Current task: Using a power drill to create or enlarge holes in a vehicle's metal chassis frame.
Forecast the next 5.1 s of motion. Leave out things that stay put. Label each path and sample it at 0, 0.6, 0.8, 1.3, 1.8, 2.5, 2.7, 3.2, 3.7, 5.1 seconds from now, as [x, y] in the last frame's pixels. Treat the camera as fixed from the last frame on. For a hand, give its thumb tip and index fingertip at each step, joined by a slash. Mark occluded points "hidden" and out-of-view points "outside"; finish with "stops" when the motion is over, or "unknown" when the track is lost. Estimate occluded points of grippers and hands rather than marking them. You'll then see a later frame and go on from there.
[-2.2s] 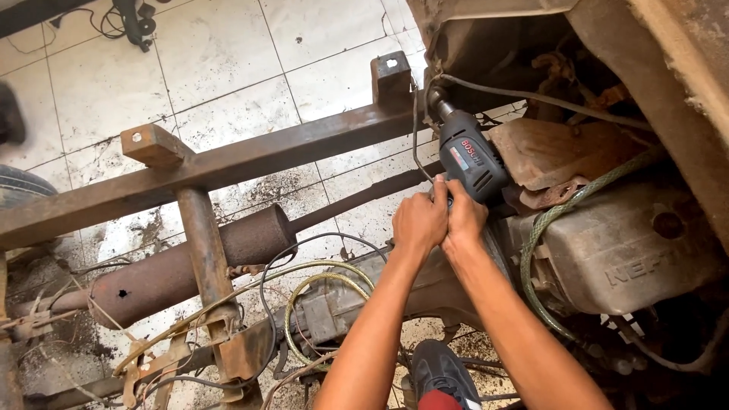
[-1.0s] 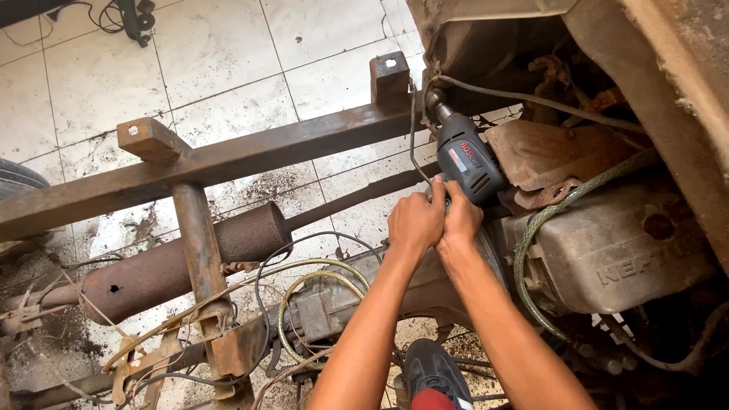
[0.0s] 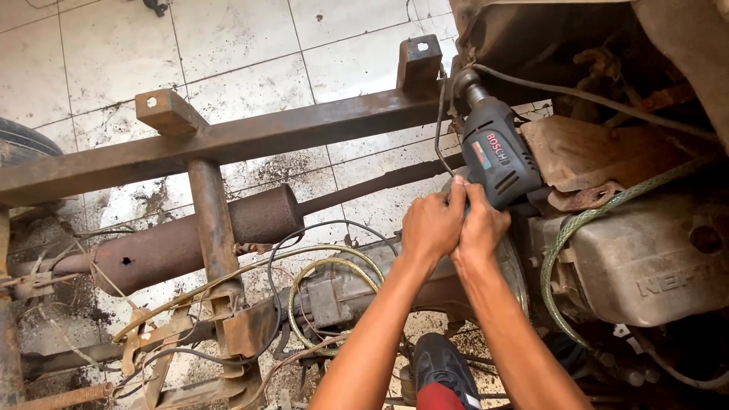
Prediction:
dark grey Bosch power drill: [496, 154] [470, 166] [452, 178] [382, 214] [348, 222] [352, 248] [349, 259] [428, 300] [533, 307] [485, 326]
left hand: [459, 181]/[453, 208] [440, 202]/[446, 226] [424, 223]/[433, 232] [374, 275]/[354, 248] [335, 317]/[383, 276] [335, 346]/[376, 319] [348, 325]/[369, 352] [455, 374]/[446, 334] outside/[490, 372] [365, 369]/[370, 321]
right hand: [468, 181]/[466, 181] [448, 206]/[451, 194] [434, 222]/[431, 215] [375, 268]/[377, 255] [343, 292]/[371, 239] [359, 298]/[385, 243] [441, 215]/[437, 220] [422, 353]/[417, 332] [546, 371]/[541, 353] [482, 386]/[515, 344]

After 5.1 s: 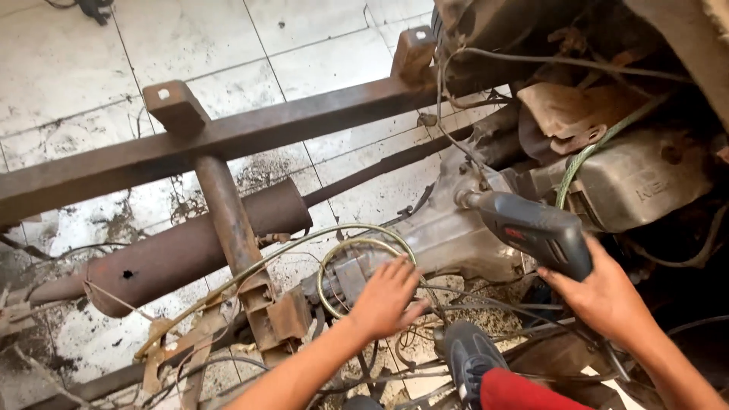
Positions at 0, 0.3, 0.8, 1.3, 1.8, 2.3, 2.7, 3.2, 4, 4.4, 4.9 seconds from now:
dark grey Bosch power drill: [532, 230] [492, 206] [474, 198] [452, 206] [470, 199] [447, 204] [437, 198] [432, 197] [442, 209] [478, 221] [502, 246]
left hand: [431, 303]/[421, 266] [442, 325]/[428, 287] [338, 265]/[309, 234] [293, 263]/[261, 242] [292, 264]/[259, 244] [292, 262]/[264, 246] [291, 262]/[265, 248] [291, 262]/[264, 248] [301, 263]/[282, 243] [375, 301]/[370, 274] [337, 263]/[320, 236]
right hand: [545, 272]/[556, 239] [494, 239]/[522, 176] [475, 228]/[494, 177] [456, 234]/[471, 185] [473, 229]/[485, 177] [450, 230]/[460, 188] [441, 221]/[452, 180] [436, 221]/[446, 174] [448, 236]/[458, 186] [490, 256]/[501, 198] [522, 280]/[526, 229]

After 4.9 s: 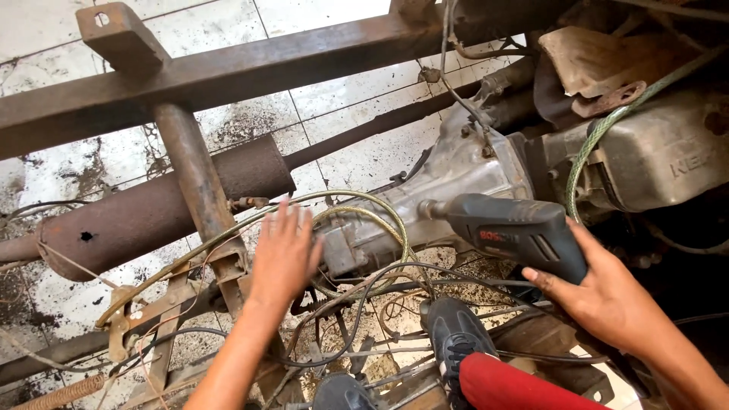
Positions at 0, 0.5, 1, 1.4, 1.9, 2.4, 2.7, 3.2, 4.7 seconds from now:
dark grey Bosch power drill: [515, 235] [521, 186] [495, 169] [493, 167] [497, 179] [588, 246] [556, 274] [552, 267] [525, 278]
left hand: [329, 239]/[313, 208] [291, 243]/[275, 208] [286, 247]/[273, 208] [288, 245]/[274, 208] [287, 247]/[273, 208] [289, 249]/[274, 209] [288, 249]/[275, 208] [419, 280]/[420, 244] [384, 271]/[414, 232]
right hand: [534, 275]/[544, 217] [531, 228]/[558, 162] [502, 206]/[531, 143] [501, 202]/[533, 139] [506, 214]/[532, 153] [611, 296]/[624, 229] [582, 323]/[589, 257] [564, 314]/[584, 268] [539, 314]/[553, 267]

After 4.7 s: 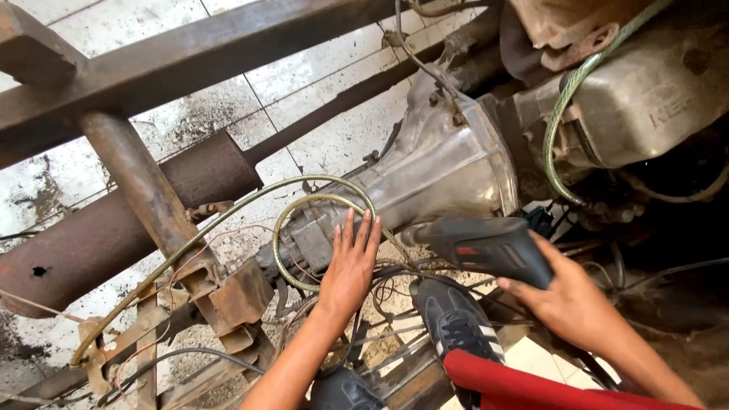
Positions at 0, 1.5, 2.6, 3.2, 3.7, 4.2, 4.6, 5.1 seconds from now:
dark grey Bosch power drill: [490, 247] [521, 244] [566, 223] [555, 232] [534, 200] [525, 184] [520, 207] [527, 195]
right hand: [505, 283]/[516, 232] [544, 283]/[556, 250] [581, 287]/[630, 215] [563, 301]/[613, 237] [547, 267]/[587, 200] [540, 253]/[575, 182] [536, 274]/[563, 207] [541, 260]/[575, 191]

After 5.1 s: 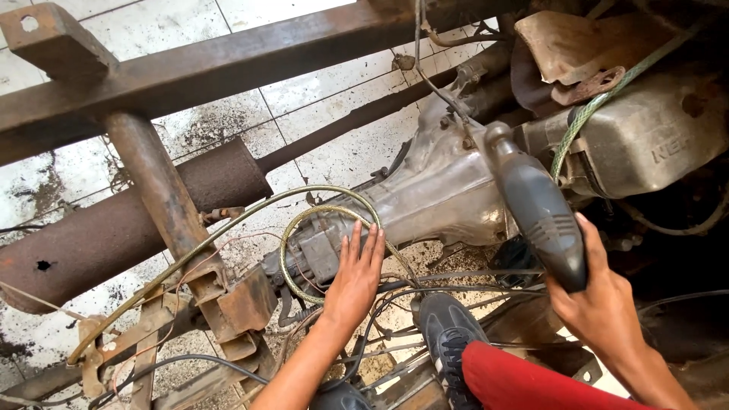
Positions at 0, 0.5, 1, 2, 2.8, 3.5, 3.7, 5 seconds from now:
dark grey Bosch power drill: [538, 213] [573, 264] [585, 302] [612, 266] [565, 298] [541, 278] [537, 276] [489, 277]
right hand: [550, 278]/[585, 212] [586, 331]/[626, 264] [600, 369]/[641, 308] [614, 326]/[645, 290] [638, 329]/[620, 317] [553, 325]/[567, 291] [552, 323]/[568, 299] [497, 311]/[512, 282]

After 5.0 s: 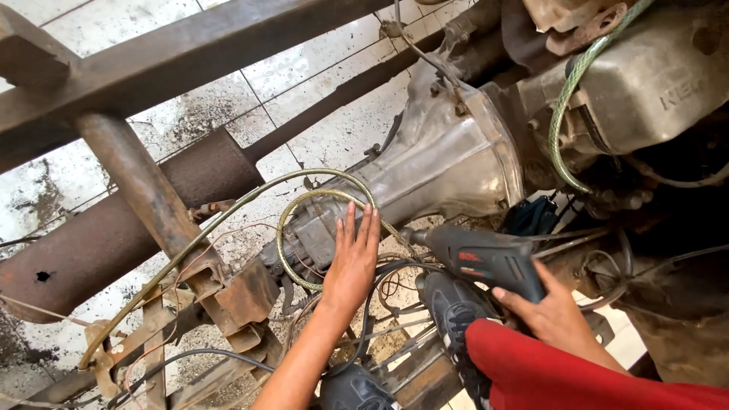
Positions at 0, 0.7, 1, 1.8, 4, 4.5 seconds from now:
dark grey Bosch power drill: [484, 259] [488, 260] [487, 264] [428, 192] [411, 102] hidden
left hand: [357, 253]/[373, 211] [350, 258]/[372, 214] [345, 262]/[368, 216] [245, 383]/[206, 365] outside outside
right hand: [493, 292]/[509, 262] [506, 297]/[515, 271] [503, 299]/[515, 265] [459, 226]/[461, 188] [426, 133]/[454, 95] unknown

